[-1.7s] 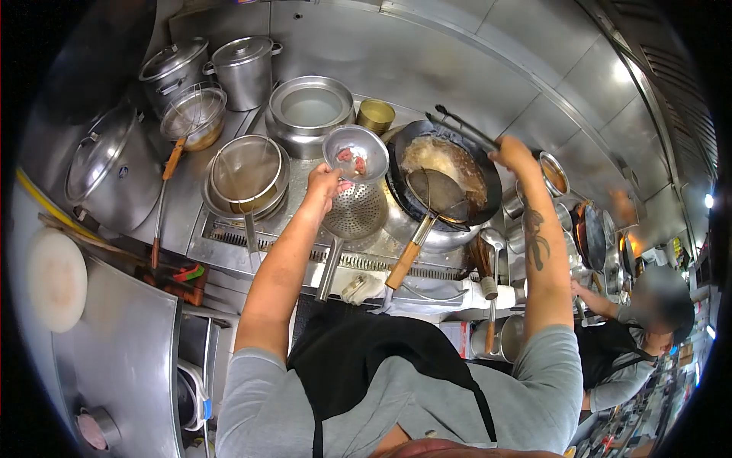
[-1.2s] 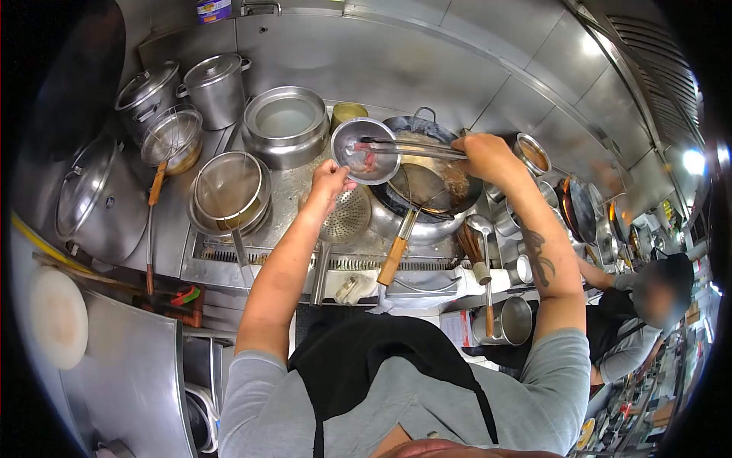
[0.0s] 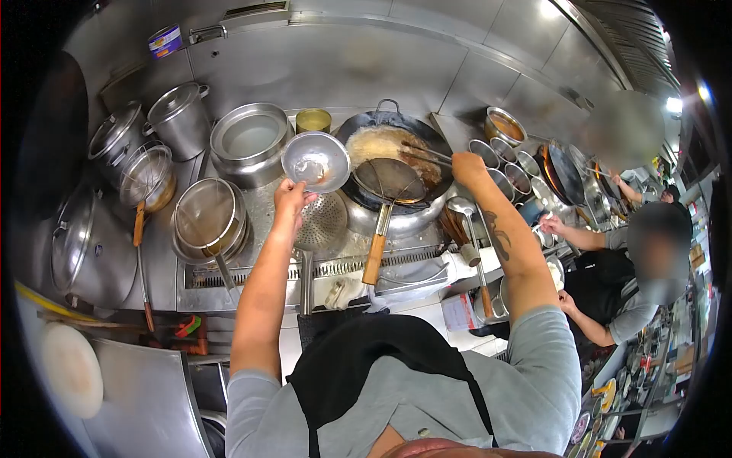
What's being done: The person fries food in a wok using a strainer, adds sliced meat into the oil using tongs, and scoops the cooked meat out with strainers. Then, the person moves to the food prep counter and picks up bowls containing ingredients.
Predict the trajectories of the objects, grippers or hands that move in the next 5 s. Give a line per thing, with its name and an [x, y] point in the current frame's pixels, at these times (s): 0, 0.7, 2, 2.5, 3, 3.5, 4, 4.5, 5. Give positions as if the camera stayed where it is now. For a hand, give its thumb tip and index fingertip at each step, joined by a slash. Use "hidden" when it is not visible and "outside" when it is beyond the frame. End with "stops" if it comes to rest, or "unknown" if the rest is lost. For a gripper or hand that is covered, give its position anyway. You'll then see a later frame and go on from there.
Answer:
small steel bowl: [316, 161] [323, 192] [493, 331] [506, 409] outside outside stops
long metal tongs: [429, 155] [501, 228] hidden hidden hidden hidden [488, 244] stops
left hand: [303, 180]/[304, 181] [293, 220]/[291, 214] [463, 324]/[459, 323] [488, 399]/[485, 397] outside outside/[489, 451] [403, 368]/[402, 362] [361, 322]/[353, 315] [349, 374]/[345, 364]
right hand: [459, 168]/[459, 167] [510, 256]/[513, 254] [475, 428]/[481, 428] outside outside outside outside [491, 426]/[482, 426] [474, 423]/[469, 425]

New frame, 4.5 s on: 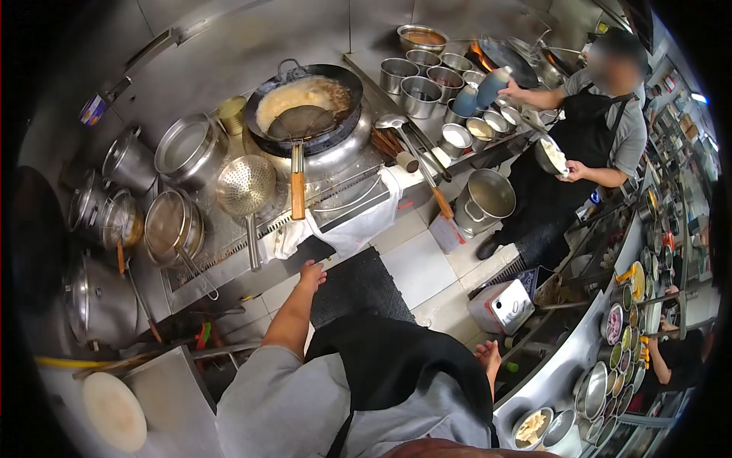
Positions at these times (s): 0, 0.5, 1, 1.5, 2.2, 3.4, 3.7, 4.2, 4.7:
white towel: [358, 218] [358, 218] [358, 218] [358, 218] [358, 218] [368, 227] [364, 234] [362, 249] [360, 219]
left hand: [323, 265]/[316, 261] [334, 321]/[329, 313] [311, 358]/[310, 358] [298, 340]/[300, 341] [273, 332]/[271, 334] [358, 260]/[363, 256] [340, 267]/[342, 263] [335, 280]/[334, 282] [289, 328]/[289, 331]
right hand: [496, 342]/[487, 343] [484, 343]/[480, 346] [479, 333]/[476, 336] [454, 337]/[452, 338] [430, 357]/[430, 359] [385, 310]/[395, 290] [364, 286]/[366, 284] [408, 285]/[405, 283] [269, 284]/[262, 270]

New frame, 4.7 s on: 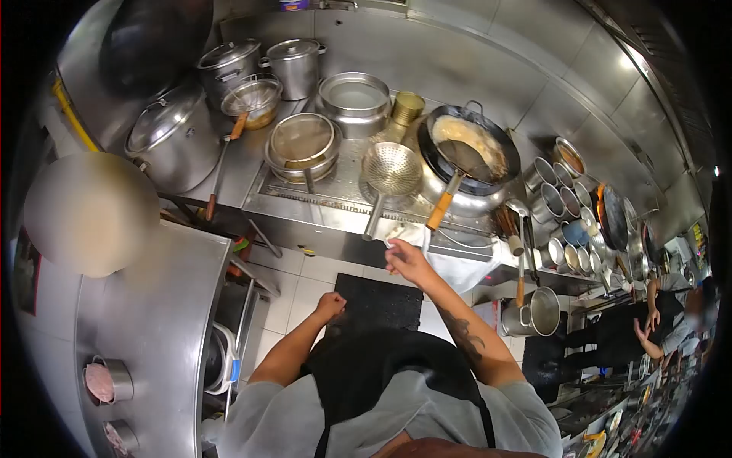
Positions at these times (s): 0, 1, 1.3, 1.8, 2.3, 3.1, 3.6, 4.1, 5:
fine mesh strainer with metal handle: [302, 137] [398, 64] [474, 90] [468, 127] [477, 120] [488, 115] [493, 141] [511, 141] [512, 130]
left hand: [346, 301]/[343, 304] [275, 337]/[277, 338] [291, 316]/[291, 319] [325, 349]/[325, 353] [308, 331]/[308, 333] [289, 319]/[290, 320] [288, 299]/[291, 300] [301, 214]/[299, 211] [627, 265]/[650, 242]
right hand: [389, 257]/[388, 243] [433, 144]/[427, 137] [523, 164]/[518, 158] [513, 170]/[511, 170] [536, 164]/[535, 165] [538, 164]/[539, 168] [534, 183]/[533, 186] [550, 190]/[547, 192] [554, 191]/[549, 193]

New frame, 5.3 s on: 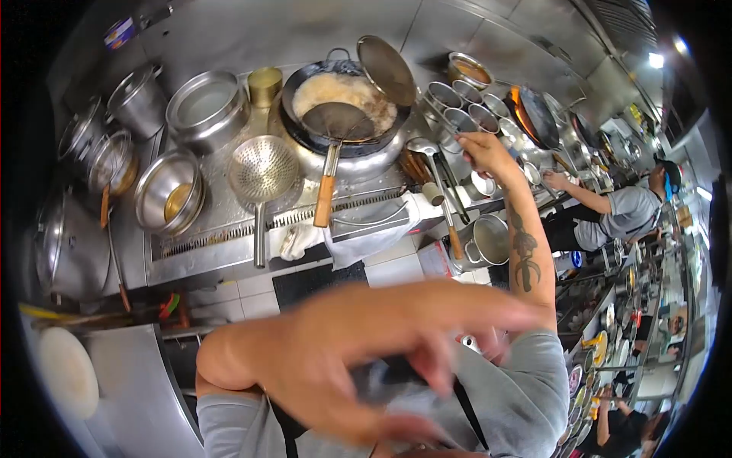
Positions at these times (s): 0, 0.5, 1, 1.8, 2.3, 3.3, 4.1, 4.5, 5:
fine mesh strainer with metal handle: [387, 71] [373, 89] [325, 98] [347, 68] [349, 96] [367, 75] [401, 78] [412, 86] [414, 74]
left hand: [450, 392]/[515, 297] [334, 205]/[324, 183] [332, 201]/[319, 180] [324, 194]/[308, 170] [318, 192]/[307, 170] stops
right hand: [463, 142]/[456, 141] [449, 148]/[447, 152] [408, 116]/[408, 116] [415, 113]/[415, 115] [421, 130]/[417, 131] [433, 124]/[432, 124] [465, 138]/[463, 136] [478, 158]/[474, 156] [473, 160]/[470, 153]

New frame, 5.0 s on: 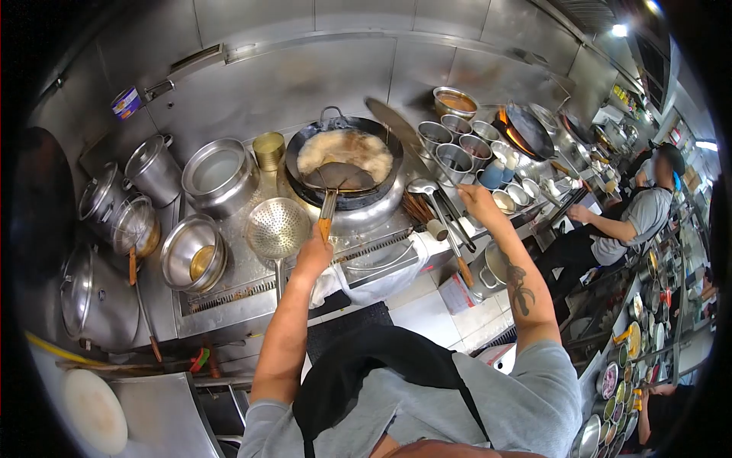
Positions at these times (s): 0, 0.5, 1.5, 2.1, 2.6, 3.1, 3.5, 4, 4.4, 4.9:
fine mesh strainer with metal handle: [393, 124] [342, 135] [328, 127] [349, 145] [358, 122] [364, 148] [368, 116] [377, 123] [371, 117] [380, 140]
left hand: [326, 243]/[314, 223] [332, 248]/[317, 228] [323, 245]/[308, 225] [315, 241]/[304, 222] [317, 241]/[309, 226] [322, 239]/[311, 221] [313, 239]/[305, 222] [305, 238]/[299, 223] [304, 235]/[298, 217] [299, 228]/[293, 214]
right hand: [460, 192]/[457, 185] [426, 177]/[423, 169] [393, 154]/[392, 152] [426, 185]/[421, 181] [425, 165]/[422, 164] [447, 170]/[442, 169] [425, 153]/[425, 157] [417, 160]/[416, 168] [403, 156]/[404, 163] [419, 162]/[416, 166]

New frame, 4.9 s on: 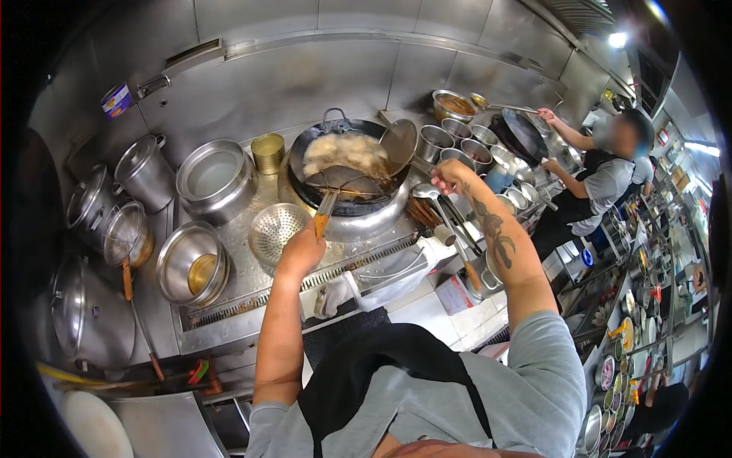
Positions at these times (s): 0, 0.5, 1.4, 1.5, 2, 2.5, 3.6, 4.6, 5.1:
fine mesh strainer with metal handle: [397, 147] [378, 149] [345, 147] [344, 148] [341, 149] [347, 144] [355, 96] [352, 154] [332, 146]
perforated steel skimmer: [280, 234] [280, 234] [280, 234] [280, 234] [280, 234] [282, 235] [341, 136] [261, 207] [277, 227]
sliced meat: hidden hidden [330, 149] [329, 151] [326, 147] [330, 142] [345, 141] [265, 210] [280, 230]
left hand: [320, 239]/[311, 224] [327, 242]/[314, 221] [364, 253]/[344, 232] [365, 255]/[346, 236] [356, 269]/[344, 254] [305, 302]/[298, 297] [357, 184]/[356, 187] [283, 274]/[280, 272] [294, 297]/[292, 292]
right hand: [436, 170]/[433, 173] [420, 178]/[418, 182] [383, 171]/[383, 173] [382, 172]/[381, 174] [388, 176]/[385, 177] [404, 182]/[398, 183] [427, 180]/[422, 175] [443, 163]/[442, 162] [408, 163]/[410, 163]

